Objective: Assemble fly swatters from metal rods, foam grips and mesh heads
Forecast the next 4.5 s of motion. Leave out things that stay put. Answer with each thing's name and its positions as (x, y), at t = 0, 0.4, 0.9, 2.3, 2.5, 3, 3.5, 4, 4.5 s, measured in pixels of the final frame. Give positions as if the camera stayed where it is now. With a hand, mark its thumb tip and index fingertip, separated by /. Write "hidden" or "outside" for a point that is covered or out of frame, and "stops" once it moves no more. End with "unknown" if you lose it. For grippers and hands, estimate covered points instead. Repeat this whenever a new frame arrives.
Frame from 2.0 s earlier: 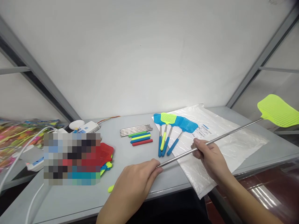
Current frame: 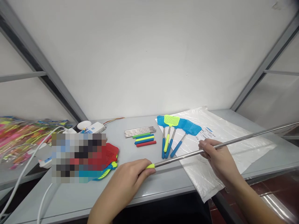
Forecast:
lime green fly swatter: (220, 146) (217, 141) (202, 142) (183, 146) (182, 145) (187, 150) (184, 128) (190, 121) (185, 126)
left hand: (155, 169)/(151, 177) (134, 169)/(134, 169) (116, 166)/(111, 165) (124, 155)/(124, 157) (125, 154)/(126, 158) (159, 161)/(161, 169) (170, 154)/(170, 147) (176, 143)/(181, 133) (172, 145)/(172, 146)
right hand: (198, 143)/(207, 157) (203, 134)/(211, 151) (234, 128)/(228, 126) (212, 131)/(196, 130) (215, 131)/(199, 127) (194, 140)/(179, 135) (183, 148)/(180, 141) (188, 130)/(184, 131) (185, 133)/(184, 136)

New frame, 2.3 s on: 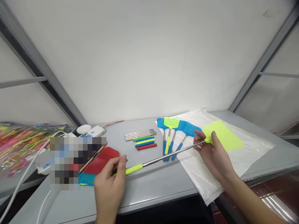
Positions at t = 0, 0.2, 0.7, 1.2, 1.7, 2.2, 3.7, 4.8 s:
lime green fly swatter: (187, 148) (186, 147) (187, 154) (180, 132) (185, 125) (184, 129) (180, 133) (180, 133)
red foam grip: (147, 147) (147, 147) (147, 147) (147, 147) (147, 147) (147, 147) (148, 155) (136, 164)
telescopic metal rod: hidden hidden hidden hidden hidden hidden (140, 132) (160, 128)
left hand: (126, 158)/(125, 161) (127, 158)/(128, 162) (162, 163)/(164, 172) (171, 156)/(172, 149) (177, 145)/(182, 135) (173, 147)/(173, 149) (140, 163)/(143, 162) (135, 166)/(138, 177)
right hand: (213, 133)/(196, 132) (215, 132)/(200, 129) (195, 141)/(180, 137) (185, 150)/(181, 143) (189, 132)/(184, 133) (186, 135)/(184, 138) (147, 129)/(148, 130) (169, 112)/(165, 116)

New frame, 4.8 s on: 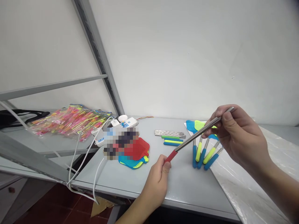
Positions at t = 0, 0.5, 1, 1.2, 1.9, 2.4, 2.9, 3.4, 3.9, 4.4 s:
red foam grip: (169, 159) (173, 168) (162, 173) (156, 175) (140, 182) (145, 181) (167, 194) (163, 200) (162, 201) (161, 204)
telescopic metal rod: (204, 129) (186, 147) (175, 150) (170, 144) (133, 149) (139, 149) (170, 146) (182, 158) (181, 158) (183, 162)
red mesh swatter head: (136, 149) (136, 149) (136, 149) (136, 149) (136, 150) (137, 148) (164, 141) (196, 132) (200, 133) (201, 137)
left hand: (168, 161)/(169, 171) (176, 169)/(176, 178) (171, 166)/(169, 180) (164, 162)/(165, 176) (134, 157)/(141, 162) (141, 155)/(146, 162) (169, 150)/(173, 169) (181, 160)/(185, 170) (182, 161)/(185, 171) (182, 164)/(186, 177)
right hand: (224, 113)/(217, 117) (190, 137)/(186, 142) (177, 140)/(175, 145) (170, 136)/(168, 142) (141, 141)/(149, 145) (140, 144)/(147, 145) unknown

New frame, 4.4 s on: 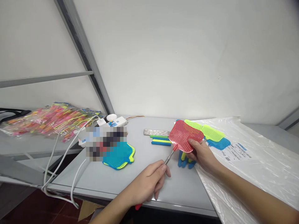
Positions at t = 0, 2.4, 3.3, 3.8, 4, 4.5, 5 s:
red foam grip: (139, 206) (159, 207) hidden hidden (108, 187) (133, 175) (115, 170)
telescopic metal rod: (166, 162) hidden (196, 187) (188, 174) (187, 163) (211, 157) (212, 155)
red mesh swatter head: (185, 136) (220, 149) (244, 160) (254, 145) (268, 142) outside outside
left hand: (165, 164)/(169, 177) (204, 170)/(193, 183) (198, 196)/(188, 207) (164, 189)/(156, 202) (154, 175)/(148, 182) (174, 165)/(168, 171) (154, 164)/(147, 168)
right hand: (188, 138)/(193, 153) (206, 158)/(213, 172) (197, 168)/(200, 185) (217, 156)/(210, 157) (234, 145)/(227, 146) (237, 146)/(229, 148) (222, 149)/(210, 149)

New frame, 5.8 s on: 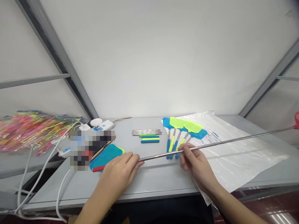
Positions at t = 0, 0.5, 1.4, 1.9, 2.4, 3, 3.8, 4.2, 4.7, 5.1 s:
red foam grip: (99, 169) (117, 169) (145, 170) (129, 167) (150, 176) (136, 169) (164, 140) (176, 135) (177, 140) (178, 145)
telescopic metal rod: (206, 146) (209, 143) (217, 149) (188, 149) (191, 155) (174, 154) (170, 129) (179, 125) (181, 131) (181, 133)
red mesh swatter head: (297, 119) hidden hidden (253, 129) (246, 127) (223, 135) (179, 115) (184, 115) (185, 122) (185, 123)
left hand: (139, 161)/(135, 164) (140, 164)/(135, 167) (143, 174)/(143, 173) (130, 169)/(127, 173) (148, 179)/(144, 187) (139, 174)/(138, 175) (162, 144)/(163, 138) (177, 142)/(179, 130) (181, 148)/(181, 137) (172, 141)/(170, 144)
right hand: (185, 146)/(179, 149) (204, 141)/(198, 143) (191, 149)/(185, 150) (197, 141)/(192, 146) (176, 158)/(167, 161) (208, 140)/(198, 143) (180, 159)/(176, 146) (185, 153)/(182, 147) (186, 150)/(182, 150) (187, 150)/(183, 151)

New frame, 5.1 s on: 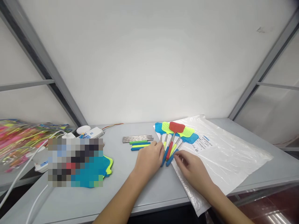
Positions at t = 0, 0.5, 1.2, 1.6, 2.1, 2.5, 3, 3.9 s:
telescopic metal rod: hidden hidden hidden hidden hidden hidden (135, 139) (159, 131)
left hand: (163, 148)/(161, 151) (159, 164)/(157, 162) (161, 166)/(157, 162) (161, 164)/(158, 163) (159, 169)/(156, 168) (115, 177)/(118, 174) (111, 176)/(115, 171) (142, 158)/(139, 160)
right hand: (176, 157)/(173, 159) (170, 164)/(168, 153) (171, 165)/(169, 158) (169, 164)/(167, 162) (173, 166)/(169, 161) (164, 167)/(162, 164) (136, 137)/(138, 139) (162, 134)/(161, 130)

